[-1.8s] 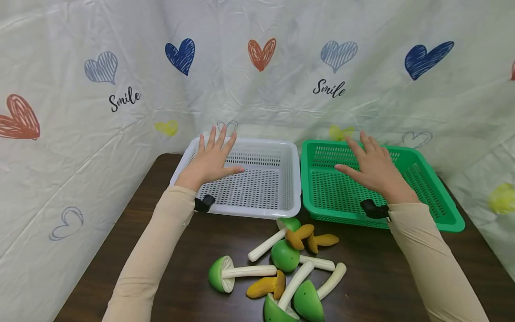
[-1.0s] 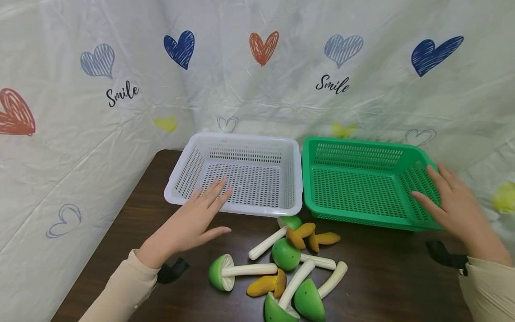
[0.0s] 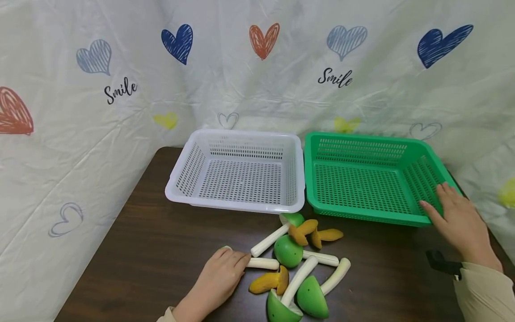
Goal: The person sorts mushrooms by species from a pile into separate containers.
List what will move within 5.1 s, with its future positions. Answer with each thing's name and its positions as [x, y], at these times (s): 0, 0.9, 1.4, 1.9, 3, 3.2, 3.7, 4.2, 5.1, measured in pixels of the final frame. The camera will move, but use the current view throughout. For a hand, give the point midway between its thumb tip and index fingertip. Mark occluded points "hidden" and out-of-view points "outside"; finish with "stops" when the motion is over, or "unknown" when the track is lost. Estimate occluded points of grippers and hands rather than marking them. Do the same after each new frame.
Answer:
green-capped toy mushroom: [248, 263] [248, 259] [248, 260] [247, 258] [244, 231] [244, 216] [247, 177] [248, 170] [247, 186]
left hand: [255, 263] [254, 259] [253, 260] [252, 260] [250, 231] [248, 218] [250, 181] [251, 171] [249, 179]

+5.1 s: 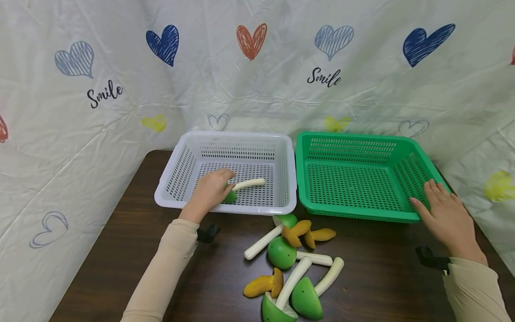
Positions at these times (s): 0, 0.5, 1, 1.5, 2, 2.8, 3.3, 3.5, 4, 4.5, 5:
left hand: [241, 180] [234, 183] [239, 194] [258, 230] [267, 248] [268, 248] [266, 244] [265, 243] stops

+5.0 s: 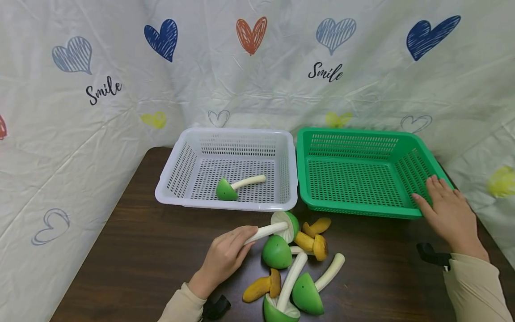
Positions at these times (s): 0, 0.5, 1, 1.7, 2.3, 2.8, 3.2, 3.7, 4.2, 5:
green-capped toy mushroom: [275, 228] [273, 214] [255, 183] [247, 168] [248, 160] [248, 168] [245, 174] [249, 184] stops
left hand: [264, 237] [252, 223] [235, 194] [233, 176] [237, 169] [240, 171] [238, 175] [240, 171] [272, 236] [289, 311]

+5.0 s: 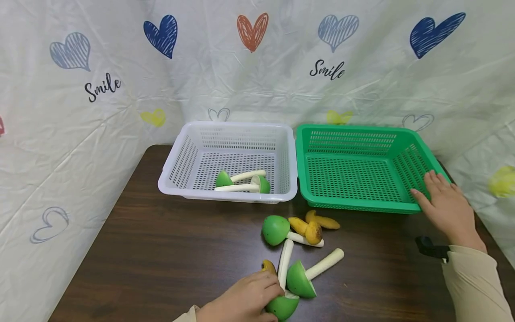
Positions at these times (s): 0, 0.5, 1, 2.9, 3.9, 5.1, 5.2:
green-capped toy mushroom: [282, 288] [277, 269] [271, 270] [237, 182] [227, 173] stops
left hand: [289, 309] [281, 290] [274, 289] [243, 199] [237, 180] [232, 176] [231, 176]

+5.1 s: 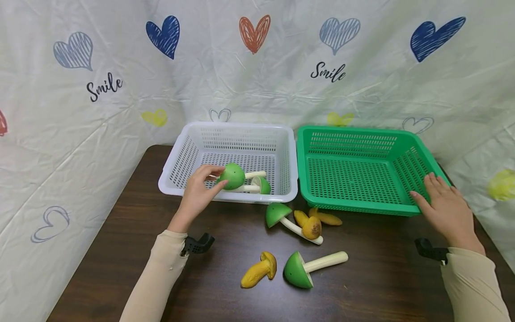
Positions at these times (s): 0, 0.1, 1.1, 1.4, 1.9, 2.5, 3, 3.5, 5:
green-capped toy mushroom: [309, 267] [309, 267] [309, 267] [309, 267] [309, 267] [310, 265] [309, 261] [305, 261] [290, 243]
left hand: [232, 176] [232, 177] [244, 201] [249, 216] [288, 260] [305, 272] [306, 264] [303, 263] [286, 245]

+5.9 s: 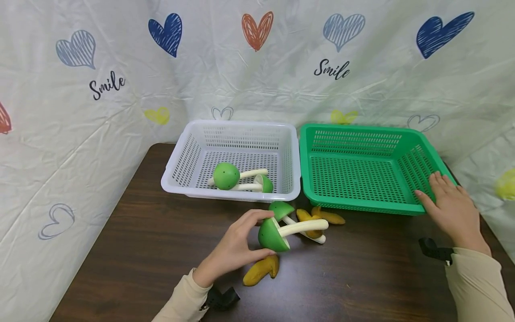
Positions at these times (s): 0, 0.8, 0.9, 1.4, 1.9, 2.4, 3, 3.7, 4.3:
green-capped toy mushroom: [286, 232] [272, 202] [269, 197] [261, 181] stops
left hand: [281, 235] [267, 209] [265, 203] [260, 186] [262, 179] [262, 184] [274, 204] [280, 220] [280, 215]

